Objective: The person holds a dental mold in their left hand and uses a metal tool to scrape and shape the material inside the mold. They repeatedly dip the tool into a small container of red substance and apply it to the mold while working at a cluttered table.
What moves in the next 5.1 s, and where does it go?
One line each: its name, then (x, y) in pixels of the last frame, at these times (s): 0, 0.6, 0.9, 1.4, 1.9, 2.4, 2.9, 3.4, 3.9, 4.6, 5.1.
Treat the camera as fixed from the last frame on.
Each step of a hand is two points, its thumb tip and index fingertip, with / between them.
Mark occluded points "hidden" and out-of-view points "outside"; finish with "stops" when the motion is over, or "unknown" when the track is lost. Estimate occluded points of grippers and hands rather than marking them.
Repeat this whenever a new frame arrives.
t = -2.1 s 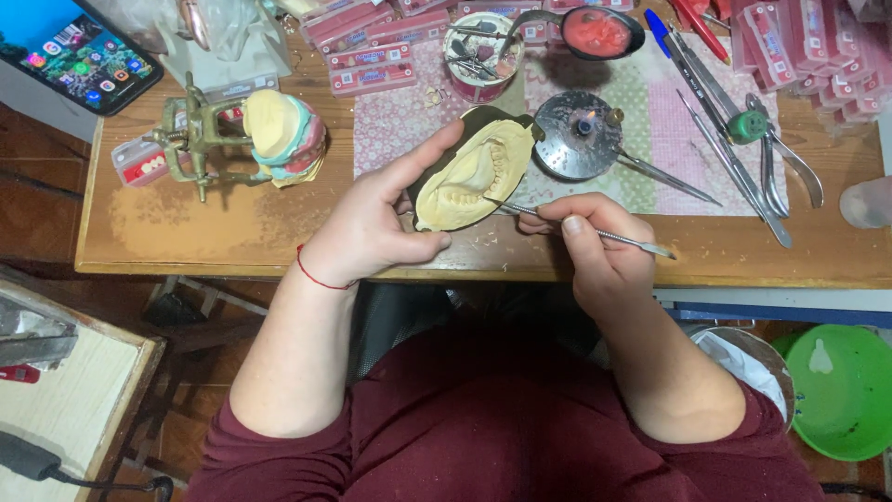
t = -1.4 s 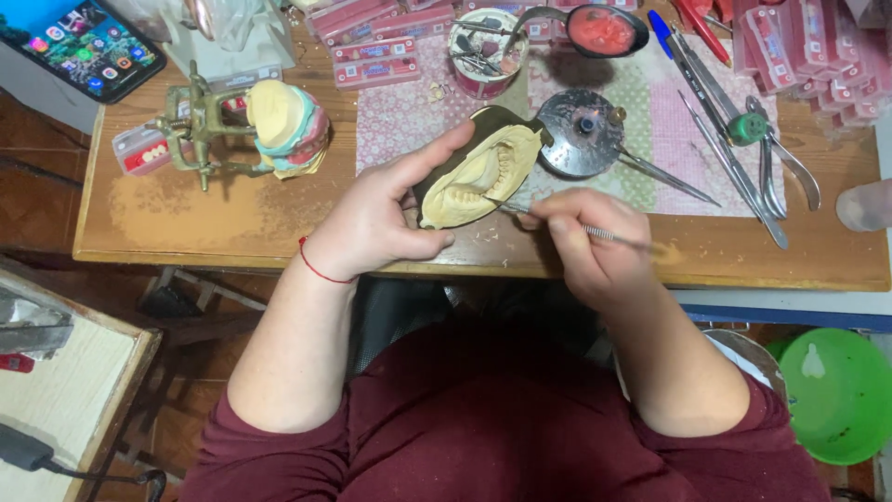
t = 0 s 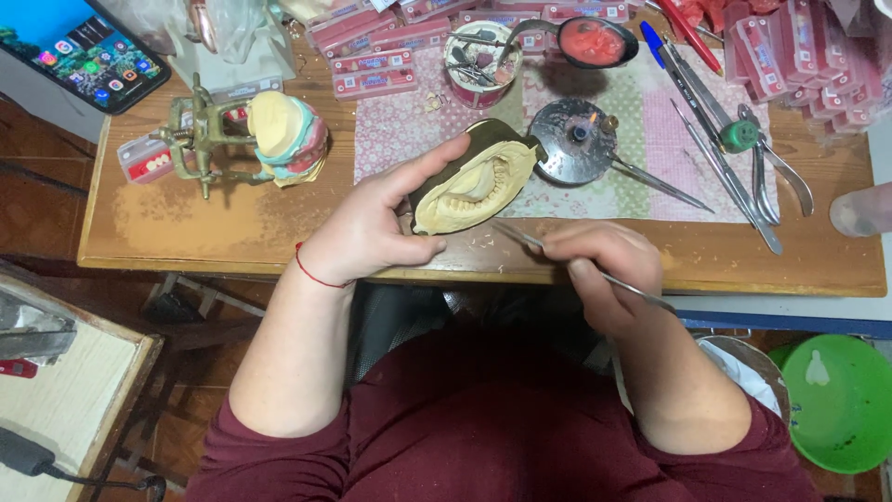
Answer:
slim metal carving tool: (585, 266) (563, 259) (585, 269) (685, 165) (674, 165) (682, 173) (675, 166) (672, 168) (677, 170) (673, 167) (685, 172)
left hand: (439, 248)/(464, 143) (437, 248)/(461, 147) (437, 246)/(459, 143) (455, 254)/(442, 116) (457, 256)/(439, 112) (457, 262)/(447, 112) (454, 255)/(445, 111) (453, 256)/(453, 115) stops
right hand: (572, 258)/(557, 252) (547, 255)/(535, 246) (568, 263)/(554, 256) (705, 147)/(668, 146) (711, 150)/(670, 151) (717, 159)/(672, 156) (717, 154)/(673, 153) (717, 159)/(674, 154) (724, 162)/(678, 157) (725, 159)/(678, 157) (740, 162)/(683, 161)

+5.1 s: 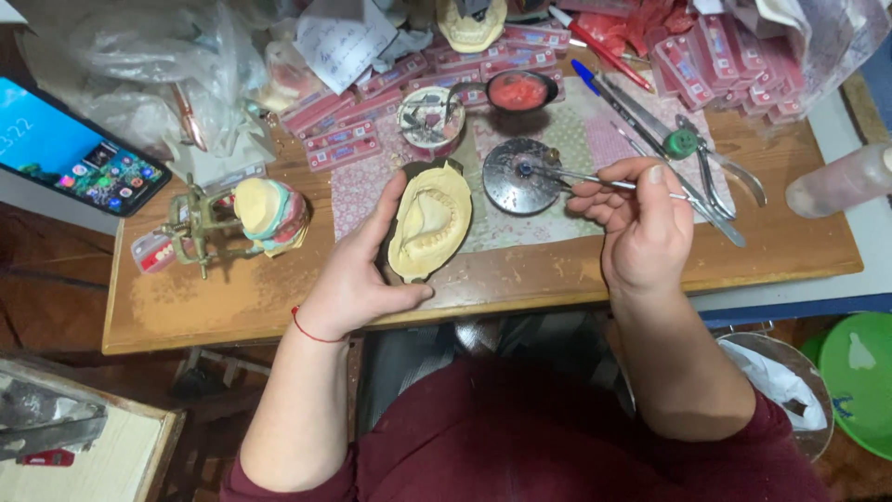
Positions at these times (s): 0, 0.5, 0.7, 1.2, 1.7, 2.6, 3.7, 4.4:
right hand: (661, 168)/(614, 175) (647, 170)/(609, 175) stops

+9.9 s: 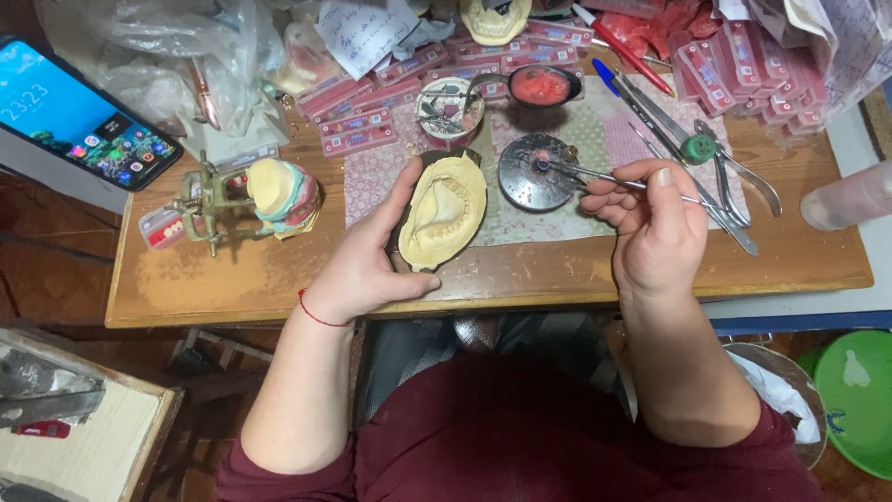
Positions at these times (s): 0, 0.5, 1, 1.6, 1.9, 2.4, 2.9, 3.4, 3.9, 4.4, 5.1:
slim metal carving tool: (631, 184) (641, 186) (539, 259) (535, 259) (537, 257) (511, 233) (491, 212) (492, 229) (500, 207) (521, 208) (531, 241)
right hand: (667, 170)/(628, 173) (684, 172)/(635, 179) (548, 255)/(530, 251) (548, 254)/(528, 250) (549, 252)/(529, 252) (493, 226)/(499, 238) (463, 197)/(474, 216) (479, 230)/(460, 232) (479, 208)/(468, 213) (496, 195)/(490, 209) (521, 240)/(492, 236)

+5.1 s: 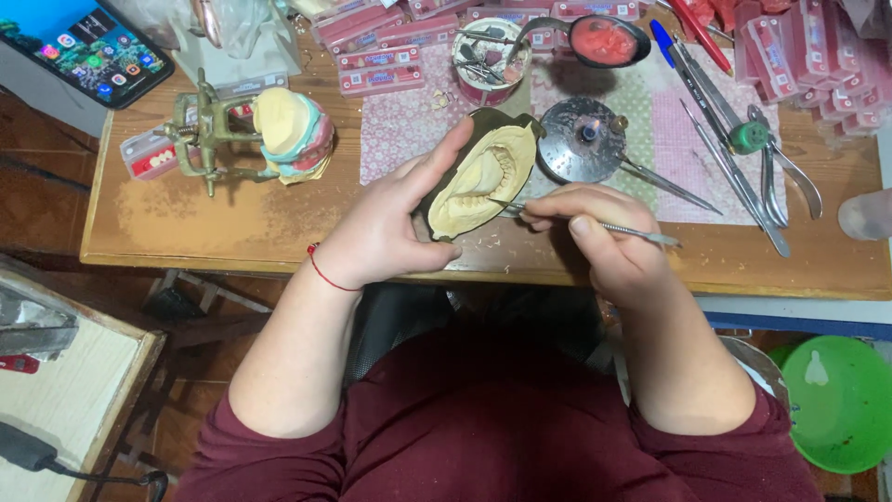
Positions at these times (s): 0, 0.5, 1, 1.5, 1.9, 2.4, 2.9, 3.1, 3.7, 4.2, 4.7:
slim metal carving tool: (583, 222) (613, 234) (694, 175) (688, 172) (690, 175) (690, 176) (689, 174) (687, 172) (689, 175) (688, 173) (682, 173)
left hand: (450, 252)/(469, 123) (443, 247)/(458, 124) (463, 255)/(424, 88) (463, 257)/(442, 107) (458, 255)/(444, 110) (466, 254)/(445, 105) (463, 254)/(444, 104) (465, 254)/(443, 102) (468, 256)/(448, 105) (467, 253)/(444, 102) (465, 254)/(441, 101)
right hand: (574, 220)/(537, 210) (601, 232)/(566, 234) (711, 162)/(676, 155) (721, 161)/(672, 151) (724, 164)/(676, 153) (719, 164)/(675, 155) (728, 165)/(676, 155) stops

